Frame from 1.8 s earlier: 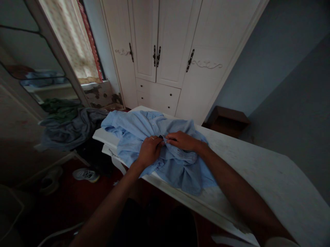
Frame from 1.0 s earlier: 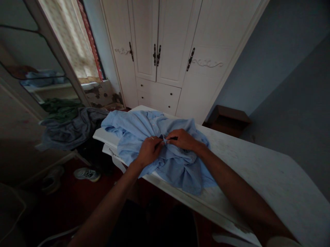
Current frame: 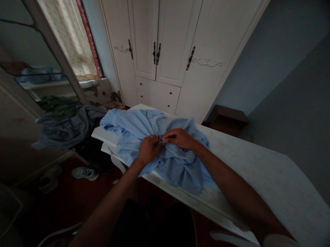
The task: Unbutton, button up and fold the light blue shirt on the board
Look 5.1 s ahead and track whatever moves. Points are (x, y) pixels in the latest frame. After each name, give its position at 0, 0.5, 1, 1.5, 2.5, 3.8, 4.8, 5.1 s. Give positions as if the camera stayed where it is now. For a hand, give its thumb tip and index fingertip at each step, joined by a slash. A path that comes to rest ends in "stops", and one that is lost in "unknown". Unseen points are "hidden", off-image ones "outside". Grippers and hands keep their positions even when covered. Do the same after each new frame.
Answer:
left hand: (165, 142)/(164, 144) (165, 143)/(165, 144) (164, 142)/(165, 144) (166, 143)/(164, 144) (164, 142)/(164, 144) (163, 139)/(162, 139) (151, 144)/(151, 136) (154, 145)/(154, 138)
right hand: (164, 142)/(162, 140) (164, 141)/(163, 139) (165, 140)/(164, 139) (162, 139)/(164, 141) (161, 137)/(163, 138) (163, 134)/(167, 137) (152, 140)/(158, 138) (159, 140)/(159, 143)

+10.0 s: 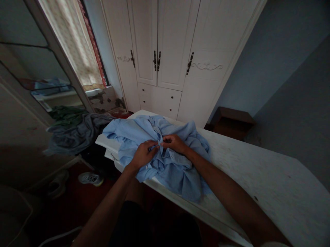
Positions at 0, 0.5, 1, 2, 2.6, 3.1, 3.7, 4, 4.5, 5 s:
left hand: (159, 146)/(161, 147) (159, 144)/(159, 147) (155, 143)/(157, 147) (153, 136)/(149, 138) (156, 138)/(153, 139) (155, 135)/(157, 132) (159, 136)/(158, 134) stops
right hand: (160, 144)/(165, 146) (159, 146)/(163, 148) (158, 144)/(163, 146) (164, 151)/(168, 153) (160, 139)/(161, 139) (151, 136)/(156, 136) (159, 134)/(158, 134) (157, 137)/(156, 134) (160, 136)/(159, 138) (158, 136)/(158, 137)

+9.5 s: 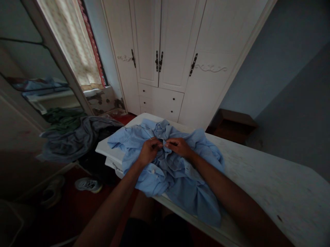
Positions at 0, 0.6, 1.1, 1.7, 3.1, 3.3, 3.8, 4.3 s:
left hand: (162, 145)/(163, 148) (162, 146)/(164, 148) (164, 148)/(165, 151) (160, 142)/(160, 139) (161, 142)/(162, 141) (162, 144)/(163, 143) (163, 142)/(161, 146) (163, 144)/(164, 146)
right hand: (165, 145)/(166, 149) (164, 144)/(163, 147) (166, 141)/(164, 144) (175, 137)/(175, 140) (165, 141)/(165, 143) stops

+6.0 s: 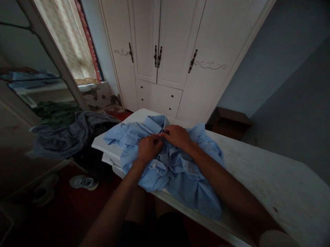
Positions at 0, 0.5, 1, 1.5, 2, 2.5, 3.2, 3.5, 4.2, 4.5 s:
left hand: (161, 140)/(159, 144) (159, 140)/(158, 144) (166, 130)/(165, 129) (161, 133)/(164, 134) (162, 134)/(165, 134) (161, 134)/(164, 135) (162, 133)/(163, 135) (163, 133)/(164, 135) (162, 135)/(163, 136) (166, 138)/(163, 137)
right hand: (159, 134)/(165, 135) (168, 130)/(166, 132) (169, 129)/(168, 132) (165, 132)/(167, 133) (168, 134)/(169, 134) (165, 132)/(167, 134) (164, 132)/(163, 132) (165, 131)/(162, 132) (166, 134)/(164, 135) (167, 136)/(165, 136)

